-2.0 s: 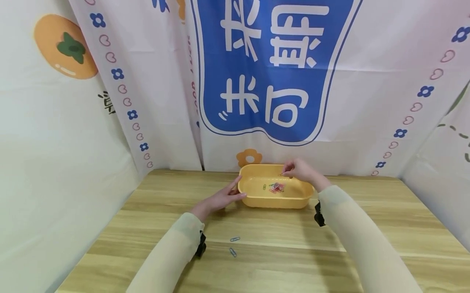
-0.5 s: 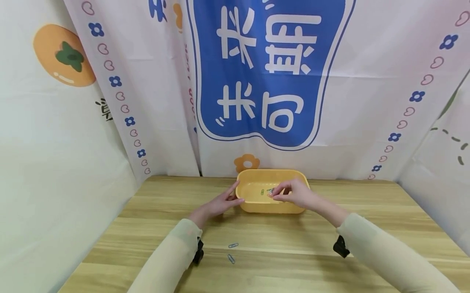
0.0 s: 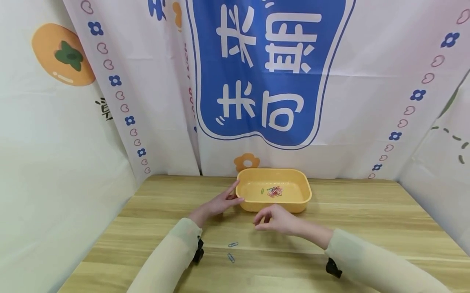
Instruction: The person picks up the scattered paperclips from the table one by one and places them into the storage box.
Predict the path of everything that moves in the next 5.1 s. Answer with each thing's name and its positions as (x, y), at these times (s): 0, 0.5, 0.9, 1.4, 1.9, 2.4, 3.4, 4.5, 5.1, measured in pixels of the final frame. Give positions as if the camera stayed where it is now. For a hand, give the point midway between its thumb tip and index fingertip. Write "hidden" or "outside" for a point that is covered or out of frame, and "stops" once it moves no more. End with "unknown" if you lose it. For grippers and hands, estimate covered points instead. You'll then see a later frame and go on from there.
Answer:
blue paperclip: (234, 244) (234, 244) (234, 244) (234, 245) (233, 246) (233, 248) (263, 233) (284, 184) (281, 175)
right hand: (248, 225) (234, 234) (227, 242) (230, 243) (231, 244) (229, 244) (257, 234) (280, 184) (275, 176)

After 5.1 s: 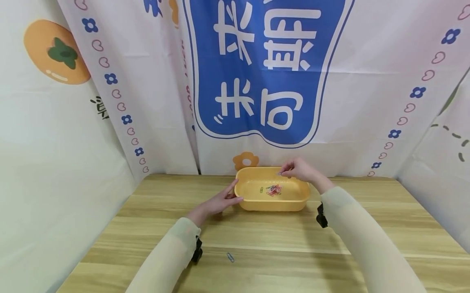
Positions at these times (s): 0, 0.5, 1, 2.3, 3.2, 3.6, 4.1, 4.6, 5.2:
right hand: (274, 175) (274, 178) (272, 176) (254, 225) (233, 251) (228, 256) (223, 260) (224, 259) (233, 253)

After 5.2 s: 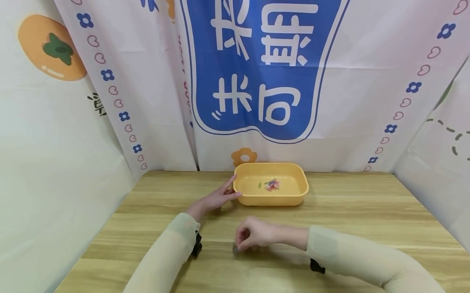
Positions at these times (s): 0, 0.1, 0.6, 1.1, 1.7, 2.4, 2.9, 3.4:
blue paperclip: (236, 249) (239, 245) (257, 228) (272, 199) (277, 178) (272, 171) (272, 175) (273, 179)
right hand: (232, 247) (235, 243) (253, 227) (268, 200) (273, 176) (267, 171) (268, 174) (267, 176)

